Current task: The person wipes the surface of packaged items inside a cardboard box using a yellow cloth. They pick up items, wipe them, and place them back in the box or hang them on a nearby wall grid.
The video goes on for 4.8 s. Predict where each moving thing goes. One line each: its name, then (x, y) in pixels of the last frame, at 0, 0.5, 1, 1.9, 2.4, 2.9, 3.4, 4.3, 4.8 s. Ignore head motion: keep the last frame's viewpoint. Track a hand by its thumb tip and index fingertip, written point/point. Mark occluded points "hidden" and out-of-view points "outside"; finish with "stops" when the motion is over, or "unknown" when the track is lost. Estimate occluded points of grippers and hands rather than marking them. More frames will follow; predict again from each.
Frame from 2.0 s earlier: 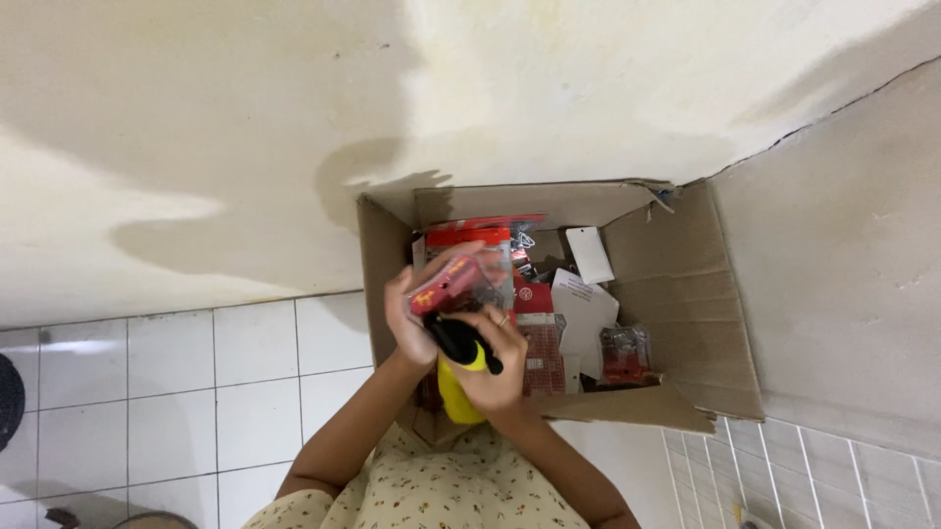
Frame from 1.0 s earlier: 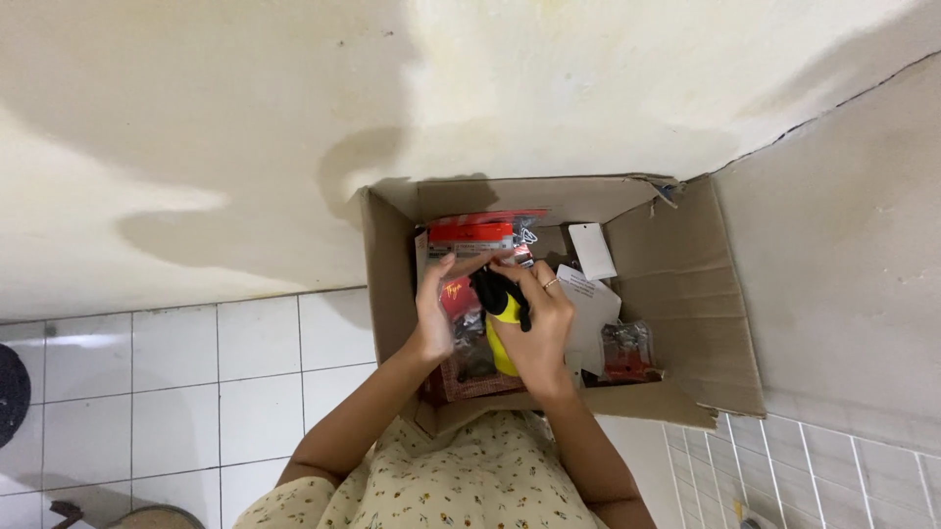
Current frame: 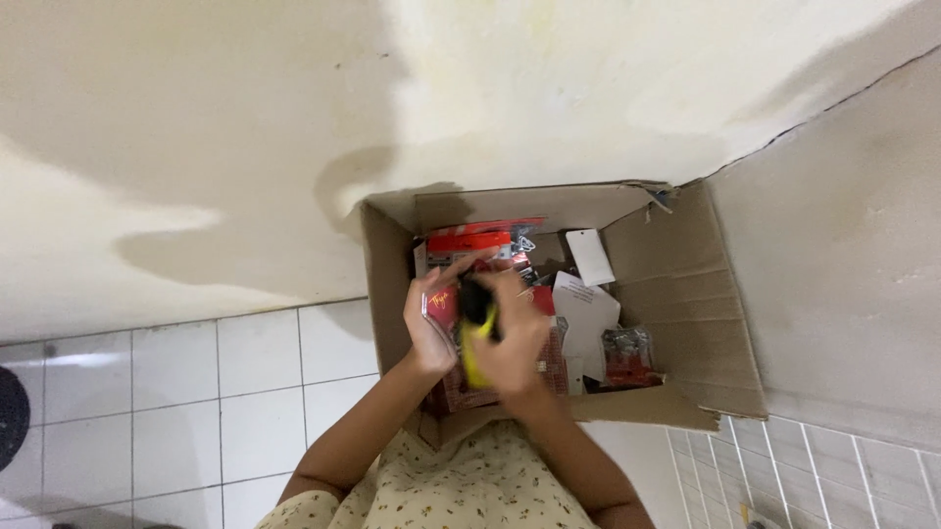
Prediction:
yellow and black cloth: (476, 329) (442, 342) (480, 314) (463, 336) (490, 335) (470, 351) (474, 325) (452, 329) (483, 338)
small red blister pack of rollers: (453, 306) (474, 294) (455, 303) (478, 293) (453, 295) (458, 292) (450, 295) (475, 288) (471, 297)
left hand: (432, 269)/(491, 256) (426, 264)/(496, 250) (425, 269)/(489, 266) (432, 264)/(509, 244) (408, 255)/(476, 234) (410, 260)/(476, 236) (412, 268)/(475, 237) (423, 258)/(493, 250) (441, 258)/(501, 266)
right hand: (465, 304)/(475, 279) (443, 320)/(447, 298) (461, 288)/(468, 284) (447, 300)/(462, 292) (479, 317)/(491, 302) (467, 325)/(478, 296) (464, 300)/(480, 278) (463, 322)/(452, 288) (496, 327)/(463, 334)

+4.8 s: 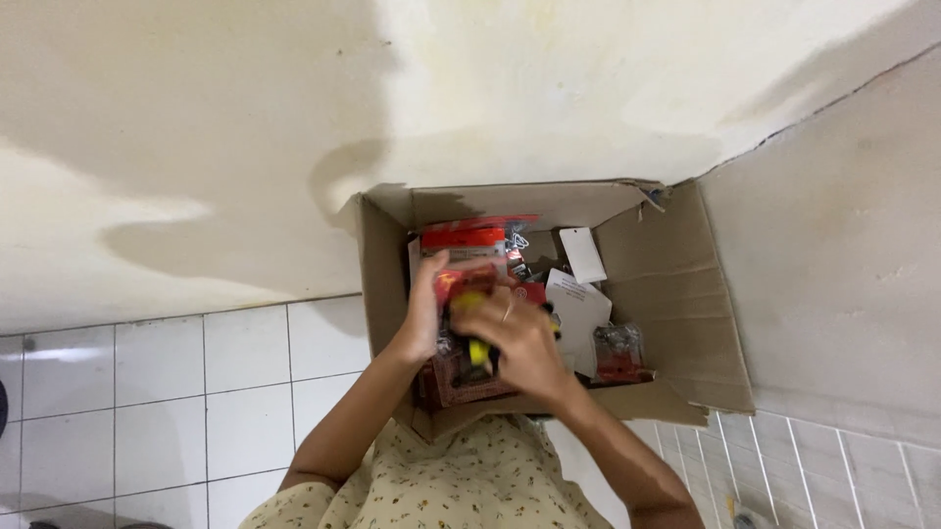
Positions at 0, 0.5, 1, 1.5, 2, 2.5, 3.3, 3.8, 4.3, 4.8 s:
yellow and black cloth: (476, 335) (496, 344) (471, 332) (480, 353) (469, 335) (513, 339) (491, 312) (450, 365) (462, 348) (439, 341)
small red blister pack of rollers: (465, 294) (454, 290) (475, 282) (448, 282) (452, 280) (470, 282) (428, 274) (426, 268) (452, 284) (470, 280)
left hand: (435, 254)/(495, 264) (420, 252)/(483, 249) (434, 262)/(477, 279) (407, 247)/(469, 233) (421, 259)/(485, 247) (431, 258)/(466, 234) (384, 260)/(416, 195) (382, 268)/(413, 201) (403, 286)/(462, 229) (405, 256)/(494, 235)
right hand: (489, 324)/(456, 331) (496, 337)/(471, 314) (477, 312)/(456, 280) (491, 346)/(464, 311) (469, 323)/(452, 283) (506, 323)/(503, 293) (505, 286)/(503, 258) (446, 347)/(444, 310) (463, 318)/(473, 287) (451, 337)/(438, 294)

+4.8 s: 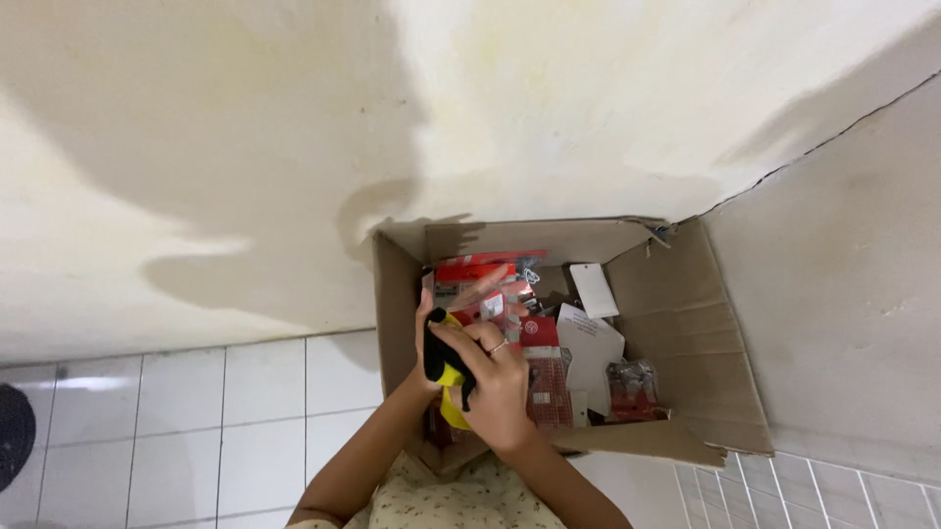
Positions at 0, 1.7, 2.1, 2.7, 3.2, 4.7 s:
small red blister pack of rollers: (479, 309) hidden outside outside outside outside

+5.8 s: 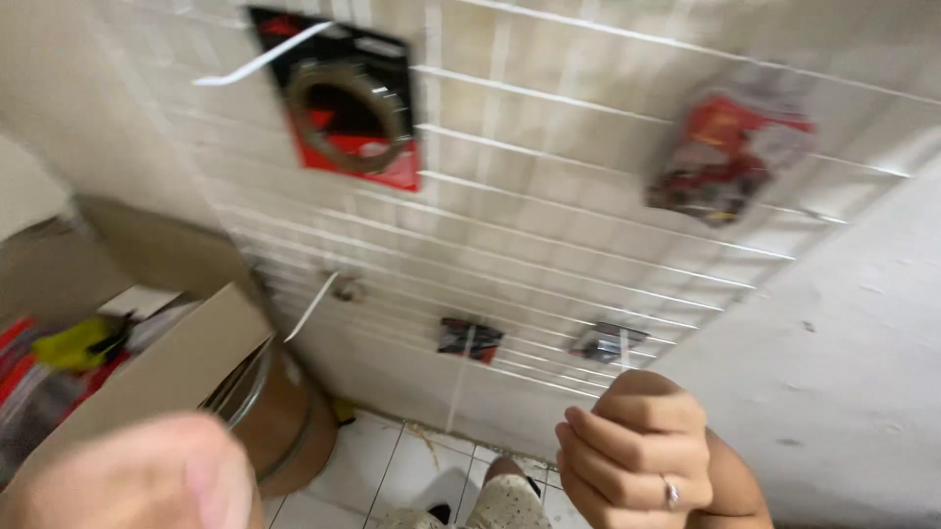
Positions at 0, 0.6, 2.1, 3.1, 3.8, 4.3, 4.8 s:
yellow and black cloth: (79, 342) (79, 342) outside outside outside outside outside
red Federal Parts brake pad pack: hidden (122, 250) (122, 250) (46, 239) outside outside outside
left hand: (239, 296)/(231, 268) outside outside outside outside outside outside
right hand: (568, 439)/(563, 444) (144, 428)/(144, 449) outside outside outside outside outside

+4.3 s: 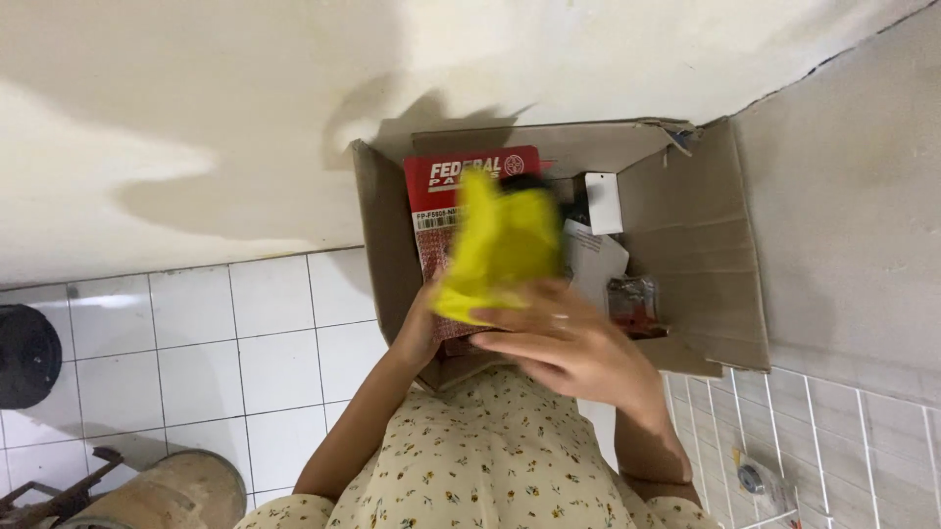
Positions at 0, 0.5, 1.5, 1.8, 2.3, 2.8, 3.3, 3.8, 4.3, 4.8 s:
yellow and black cloth: (500, 247) (493, 273) (488, 246) (473, 245) (497, 235) (459, 257) (455, 263) (464, 270) stops
red Federal Parts brake pad pack: (459, 228) (480, 242) (463, 242) (466, 246) (475, 271) (482, 261) stops
left hand: (442, 275)/(457, 264) (455, 300)/(459, 275) (451, 266)/(462, 239) (392, 295)/(387, 264) (443, 281)/(459, 261) (409, 267)/(435, 233) (411, 269)/(453, 242) (434, 280)/(461, 256) stops
right hand: (515, 341)/(500, 326) (448, 288)/(448, 233) (441, 276)/(417, 233) (430, 273)/(405, 233) (443, 251)/(416, 218) (427, 270)/(403, 229) (503, 236)/(491, 199) (502, 237)/(511, 219) (502, 217)/(507, 208) (497, 227)/(492, 209)

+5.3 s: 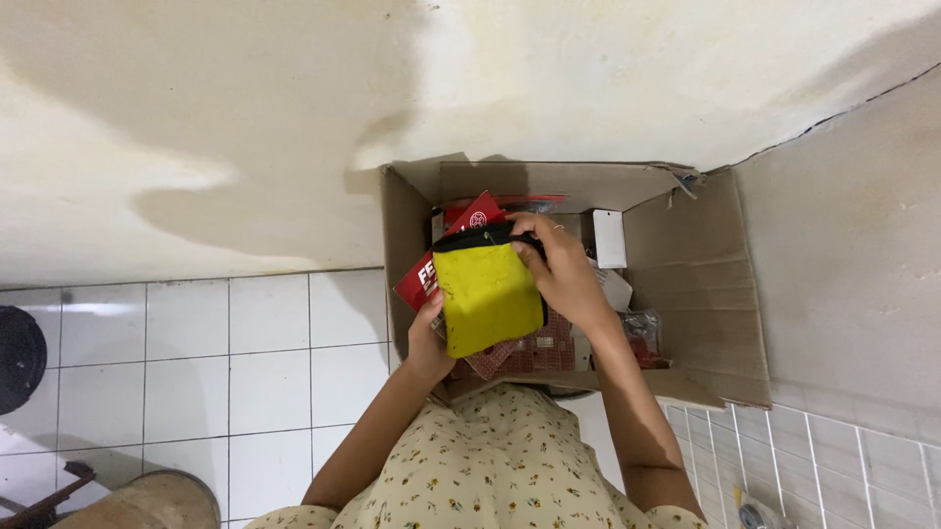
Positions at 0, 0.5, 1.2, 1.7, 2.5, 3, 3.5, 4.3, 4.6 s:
yellow and black cloth: (488, 291) (498, 299) (531, 254) (452, 308) (469, 278) (537, 253) (515, 262) (499, 280) (523, 265)
red Federal Parts brake pad pack: (479, 285) (466, 286) (458, 283) (455, 282) (460, 274) (476, 296) (482, 296) (499, 297) (492, 299)
left hand: (439, 296)/(468, 281) (433, 292)/(463, 276) (408, 280)/(443, 262) (408, 280)/(456, 260) (450, 289)/(460, 274) (453, 307)/(462, 297) (454, 295)/(441, 253) (466, 304)/(471, 278) (469, 305)/(463, 257)
right hand: (517, 247)/(517, 232) (517, 284)/(526, 243) (554, 271)/(561, 260) (480, 343)/(473, 325) (466, 312)/(472, 267) (496, 251)/(498, 225) (484, 275)/(498, 237) (456, 291)/(449, 266) (471, 275)/(471, 251)

